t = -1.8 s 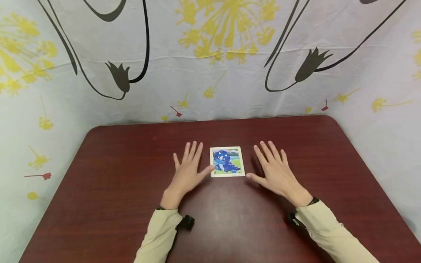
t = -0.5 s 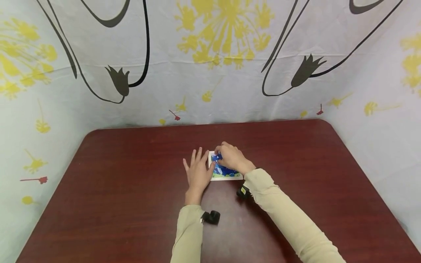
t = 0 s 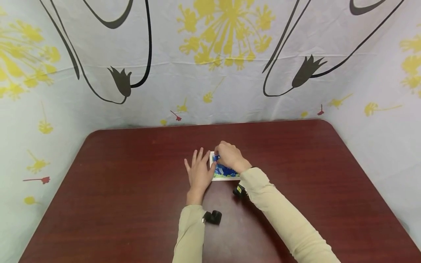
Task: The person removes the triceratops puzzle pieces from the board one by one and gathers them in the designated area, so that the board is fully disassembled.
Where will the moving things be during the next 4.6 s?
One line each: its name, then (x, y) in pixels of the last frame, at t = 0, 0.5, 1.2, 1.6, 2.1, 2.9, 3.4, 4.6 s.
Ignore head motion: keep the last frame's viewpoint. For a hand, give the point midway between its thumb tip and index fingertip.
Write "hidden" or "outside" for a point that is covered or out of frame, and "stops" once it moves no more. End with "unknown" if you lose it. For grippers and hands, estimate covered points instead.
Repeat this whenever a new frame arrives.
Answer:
blue and pale sky corner puzzle piece: (216, 158) (217, 158) (216, 158) (217, 157) (218, 158) (249, 153) (246, 155) (245, 154)
right hand: (220, 159) (222, 159) (222, 159) (221, 159) (222, 158) (255, 153) (252, 155) (256, 150)

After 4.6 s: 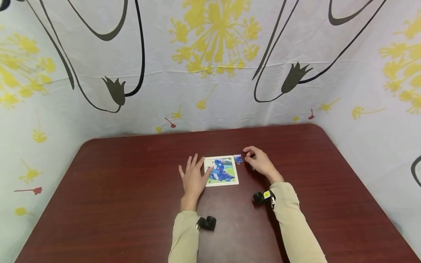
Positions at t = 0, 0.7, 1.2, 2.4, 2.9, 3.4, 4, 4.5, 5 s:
blue dinosaur head edge puzzle piece: (219, 162) (219, 162) (219, 163) (219, 162) (219, 162) (219, 163) (219, 162) (220, 161) (248, 153)
right hand: (249, 154) (221, 165) (220, 166) (222, 163) (220, 164) (221, 164) (222, 163) (224, 160) (254, 154)

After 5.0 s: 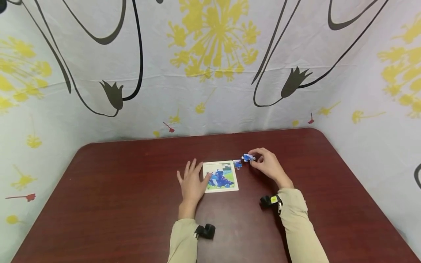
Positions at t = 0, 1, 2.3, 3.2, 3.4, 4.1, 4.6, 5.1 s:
green mountain corner puzzle piece: (226, 167) (226, 167) (226, 167) (226, 167) (228, 167) (227, 167) (229, 165) (248, 161)
right hand: (254, 158) (254, 162) (241, 163) (229, 172) (229, 172) (232, 165) (234, 162) (254, 161)

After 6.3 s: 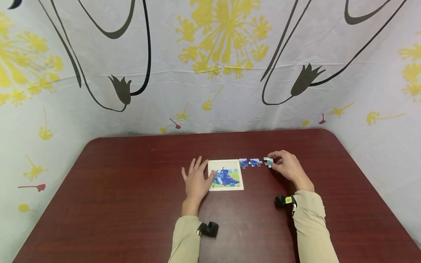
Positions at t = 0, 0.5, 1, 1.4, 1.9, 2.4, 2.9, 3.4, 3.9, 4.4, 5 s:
light blue edge puzzle piece: (218, 175) (218, 175) (218, 175) (218, 175) (218, 175) (218, 175) (218, 175) (216, 175) (216, 175) (216, 174) (224, 168)
right hand: (275, 161) (274, 161) (274, 159) (268, 151) (227, 171) (222, 175) (221, 175) (221, 175) (221, 175) (220, 175) (228, 168)

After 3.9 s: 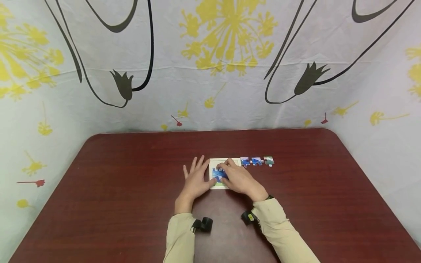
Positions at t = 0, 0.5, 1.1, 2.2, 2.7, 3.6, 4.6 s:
light blue edge puzzle piece: (218, 173) (218, 173) (226, 166) (248, 172) stops
right hand: (222, 173) (222, 173) (230, 166) (253, 172) (254, 172) (249, 169) (230, 175)

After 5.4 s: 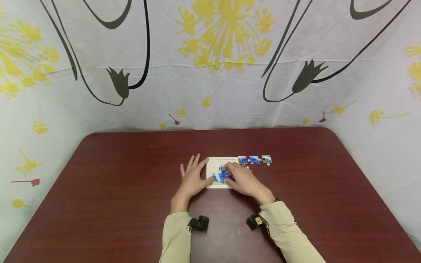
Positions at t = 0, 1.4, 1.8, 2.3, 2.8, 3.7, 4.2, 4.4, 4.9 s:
dark blue dinosaur body puzzle piece: (224, 172) (224, 171) (224, 170) (245, 164) (260, 168) (258, 172) (258, 172) (257, 172) hidden
right hand: (227, 176) (229, 172) (230, 171) (251, 164) (268, 167) (264, 171) (264, 171) (263, 170) (241, 173)

